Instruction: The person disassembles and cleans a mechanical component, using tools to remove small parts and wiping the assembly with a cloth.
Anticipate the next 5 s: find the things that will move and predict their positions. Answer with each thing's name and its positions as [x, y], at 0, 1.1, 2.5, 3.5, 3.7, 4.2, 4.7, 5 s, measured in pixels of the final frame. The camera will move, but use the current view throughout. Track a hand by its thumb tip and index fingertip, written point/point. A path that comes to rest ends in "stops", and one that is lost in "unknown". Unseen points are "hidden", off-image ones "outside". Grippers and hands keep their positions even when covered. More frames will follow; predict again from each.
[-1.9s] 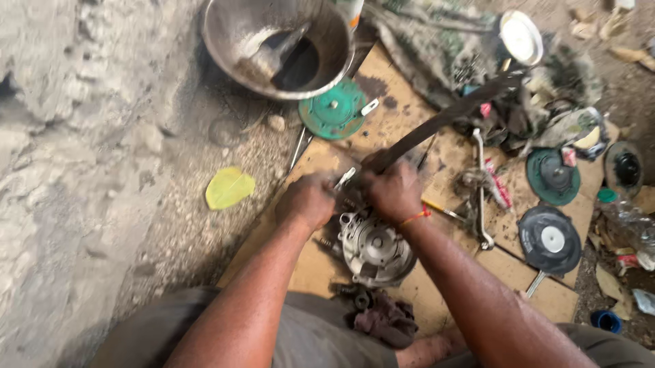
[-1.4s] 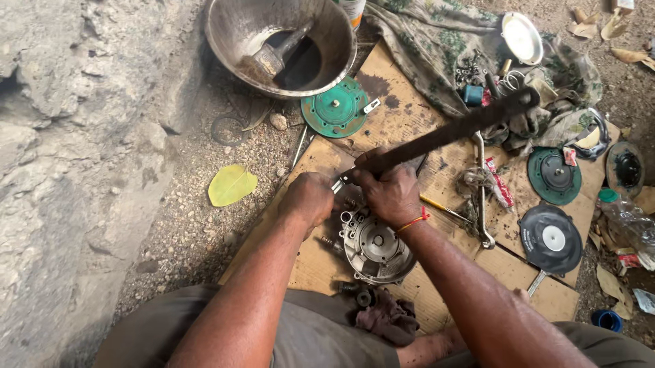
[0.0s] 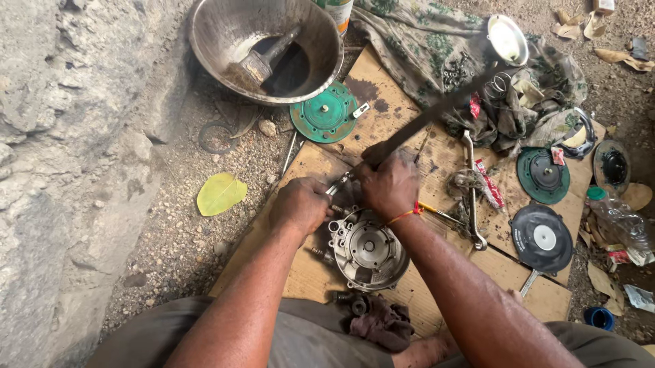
hacksaw blade: [425, 119] [418, 105] [401, 163] stops
small metal lever: [337, 185] [332, 179] [384, 188] [383, 187] [376, 182] [350, 165] [361, 169] [355, 165]
left hand: [325, 199]/[327, 193] [324, 197]/[329, 194] [378, 193]/[381, 194] [380, 195]/[380, 191] [375, 183]/[366, 184] [350, 173]/[356, 154] [360, 174]/[363, 161] [355, 170]/[357, 157]
right hand: [360, 167]/[369, 160] [402, 160]/[405, 164] [391, 177]/[390, 175] [390, 174]/[390, 184] [426, 143]/[422, 166] [618, 173]/[617, 169] [606, 347]/[637, 342] [577, 320]/[607, 311]

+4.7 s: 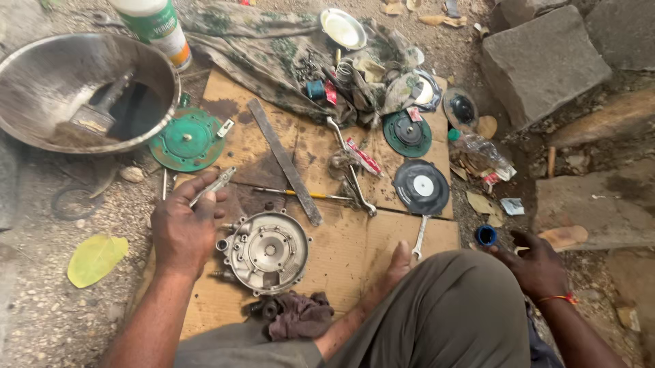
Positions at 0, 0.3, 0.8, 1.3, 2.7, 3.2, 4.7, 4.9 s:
small metal lever: [214, 186] [207, 184] [204, 187] [179, 182] [193, 182] [185, 185] [217, 185] [218, 185]
blue plastic cap with small parts: [486, 236] [485, 231] [479, 207] [301, 137] [255, 142] stops
left hand: [212, 192]/[215, 177] [206, 190]/[208, 176] [193, 192]/[200, 180] [177, 201]/[183, 180] [207, 194]/[219, 192] [203, 192]/[211, 195] [212, 196]/[220, 184] [212, 197]/[219, 184]
right hand: [493, 250]/[514, 235] [472, 237]/[491, 219] [470, 213]/[489, 189] [306, 147]/[304, 124] [243, 188]/[242, 181] [221, 195]/[219, 184] [299, 141]/[297, 138] [302, 139]/[299, 136]

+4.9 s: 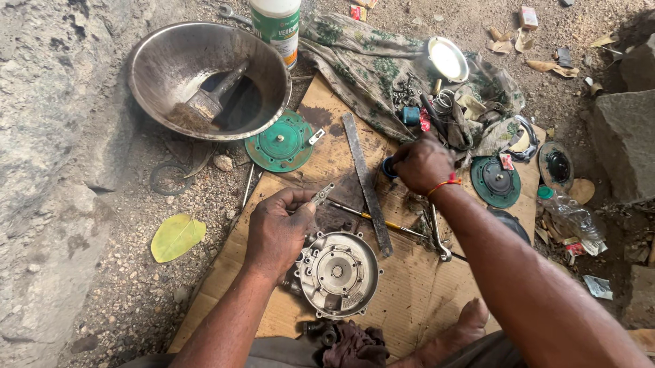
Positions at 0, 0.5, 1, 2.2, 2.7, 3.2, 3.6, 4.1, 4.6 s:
small metal lever: [320, 195] [327, 183] [335, 184] [332, 184] [335, 183] [334, 185] [333, 187] stops
left hand: [313, 207]/[320, 194] [317, 197]/[319, 192] [321, 197]/[320, 194] [325, 202]/[326, 194] [323, 208]/[328, 193] [324, 200]/[318, 180] [324, 200]/[327, 190] [326, 201]/[327, 186] [314, 199]/[319, 185]
right hand: [396, 166]/[394, 162] [427, 159]/[426, 151] [354, 192]/[357, 184] [342, 183]/[350, 184] [354, 192]/[350, 188] [343, 191]/[339, 185] [339, 197]/[336, 190] [337, 196]/[333, 188] [340, 200]/[336, 198]

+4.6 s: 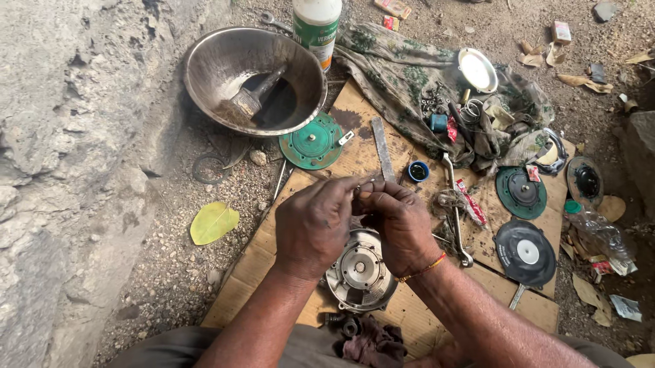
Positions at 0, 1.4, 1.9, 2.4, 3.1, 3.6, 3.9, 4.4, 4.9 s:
hacksaw blade: [389, 176] [389, 176] [410, 149] [411, 198] [380, 184] [374, 188] [371, 159] [362, 154] [361, 165]
small metal lever: [363, 185] [334, 195] [319, 206] stops
left hand: [348, 192]/[354, 179] [335, 202]/[338, 186] [315, 214]/[319, 202] [309, 212]/[313, 203] stops
right hand: [369, 196]/[366, 193] [408, 195]/[416, 192] [396, 192]/[397, 186] [347, 205]/[345, 196] [349, 186]/[349, 179] [337, 189]/[336, 182] stops

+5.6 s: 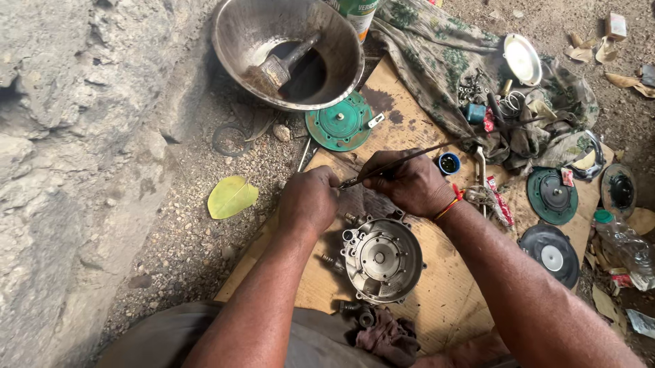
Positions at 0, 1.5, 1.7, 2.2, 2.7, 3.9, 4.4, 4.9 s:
hacksaw blade: [435, 148] [427, 145] [513, 123] [467, 166] [402, 190] [444, 181] [418, 188] [439, 184]
right hand: [366, 184]/[365, 178] [379, 192]/[375, 187] [409, 184]/[407, 178] [381, 180]/[382, 172] [366, 189]/[365, 182] stops

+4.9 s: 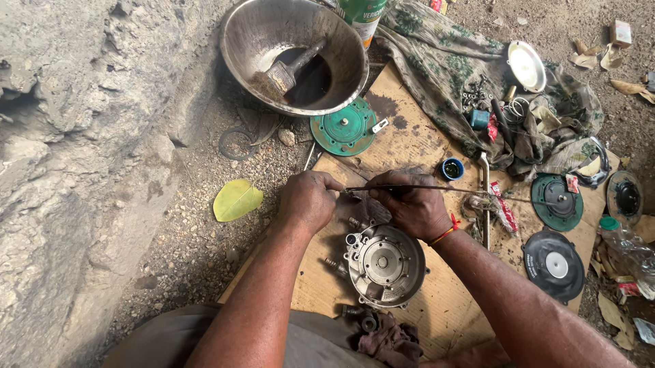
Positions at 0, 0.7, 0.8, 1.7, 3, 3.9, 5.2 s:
hacksaw blade: [442, 188] [428, 188] [398, 198] [439, 170] [423, 240] stops
small metal lever: [350, 194] [349, 194] [349, 196] [365, 177] [323, 201] [340, 177] [359, 175]
yellow-handled screwdriver: [426, 224] [426, 224] [426, 224] [426, 224] [426, 224] [426, 224] [461, 200]
dark metal elbow fitting: [360, 317] [360, 317] [360, 317] [360, 317] [359, 355] [460, 226] hidden
left hand: [335, 193]/[342, 191] [335, 194]/[340, 192] [334, 194]/[340, 192] [350, 178]/[353, 173] [318, 228]/[318, 205] [335, 194]/[342, 181] [351, 194]/[356, 179]
right hand: [373, 193]/[370, 187] [369, 193]/[365, 187] [370, 195]/[366, 190] [441, 219]/[442, 214] [375, 336]/[389, 321] [443, 231]/[448, 228] [440, 212]/[450, 205]

